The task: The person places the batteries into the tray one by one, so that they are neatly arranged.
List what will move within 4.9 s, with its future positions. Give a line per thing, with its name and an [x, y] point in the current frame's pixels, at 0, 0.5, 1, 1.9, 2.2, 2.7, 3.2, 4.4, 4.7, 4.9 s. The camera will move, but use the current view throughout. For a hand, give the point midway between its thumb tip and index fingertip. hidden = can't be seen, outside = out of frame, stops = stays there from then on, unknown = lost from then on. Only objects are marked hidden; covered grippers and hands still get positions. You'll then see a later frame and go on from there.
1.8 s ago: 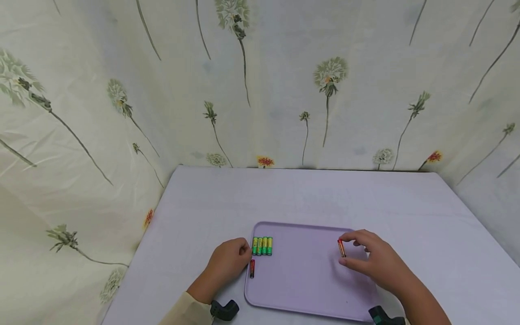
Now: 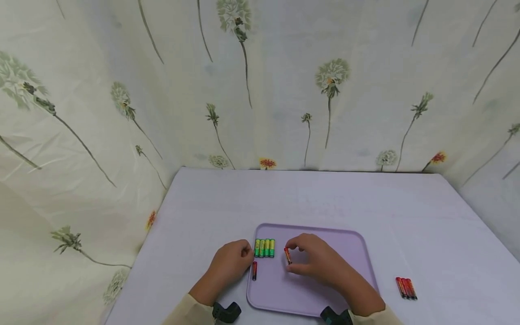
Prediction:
red and black battery: [288, 256] [279, 260] [270, 265] [261, 271] stops
right hand: [296, 255] [286, 259] [278, 264] [270, 271] [269, 271] [266, 269] [266, 268] [272, 265] [281, 261] [287, 261]

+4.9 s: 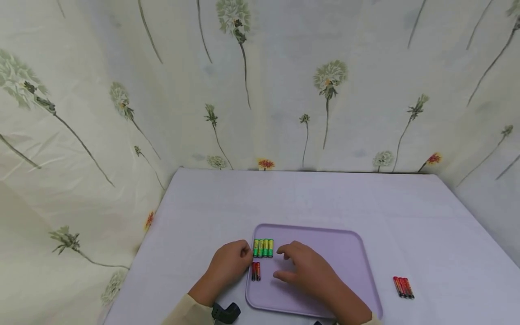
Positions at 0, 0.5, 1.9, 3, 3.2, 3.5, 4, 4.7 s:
right hand: [286, 260] [304, 254] [369, 251] [405, 277] [406, 278] [405, 280] stops

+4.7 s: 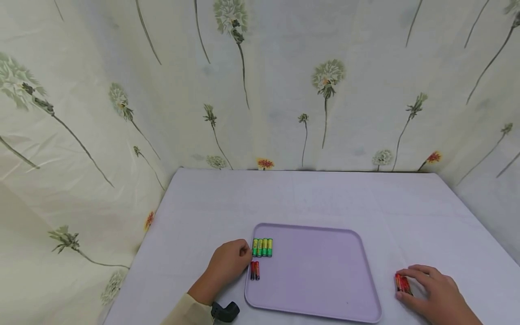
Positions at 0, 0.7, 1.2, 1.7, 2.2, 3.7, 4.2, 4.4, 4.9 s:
red and black battery: [399, 283] [391, 269] [378, 260] [358, 258] [346, 258] [308, 259] [300, 261] [296, 262] [288, 263]
right hand: [402, 281] [394, 267] [379, 259] [361, 257] [349, 257] [314, 257] [306, 259] [302, 259] [294, 261]

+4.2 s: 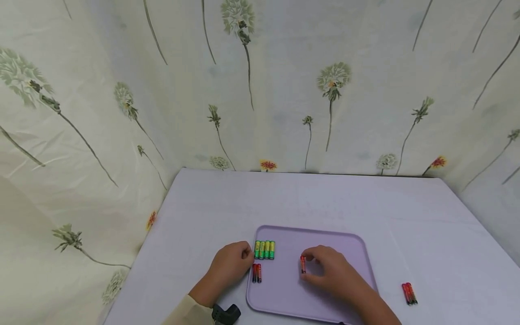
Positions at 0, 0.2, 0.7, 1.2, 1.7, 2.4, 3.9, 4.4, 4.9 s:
red and black battery: [303, 265] [299, 265] [291, 266] [283, 267] [276, 268] [269, 271] [262, 272] stops
right hand: [309, 262] [305, 263] [297, 264] [290, 265] [284, 267] [277, 271] [271, 270] stops

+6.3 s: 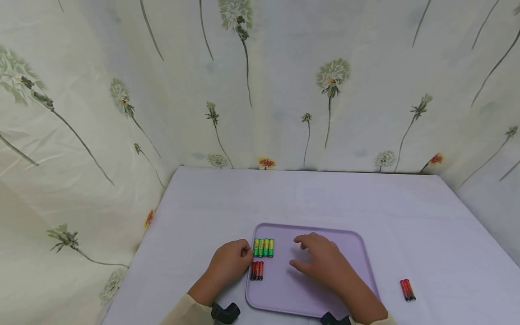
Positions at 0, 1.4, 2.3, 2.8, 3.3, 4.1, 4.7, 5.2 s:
right hand: [301, 249] [357, 241] [389, 250] [395, 263] [398, 270] [399, 277] [405, 286] [405, 284]

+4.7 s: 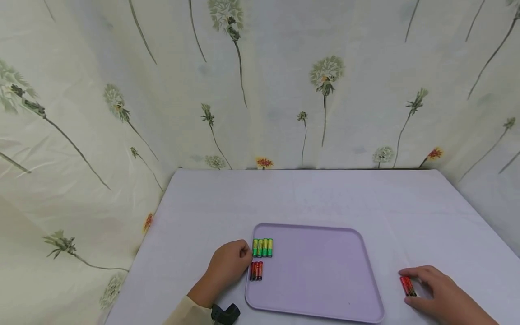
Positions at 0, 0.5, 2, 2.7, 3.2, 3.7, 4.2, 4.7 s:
red and black battery: [405, 286] [405, 285] [388, 259] [366, 254] [353, 255] [341, 255] [328, 254] [315, 255]
right hand: [405, 283] [405, 281] [388, 256] [368, 253] [356, 252] [344, 253] [331, 253] [321, 253]

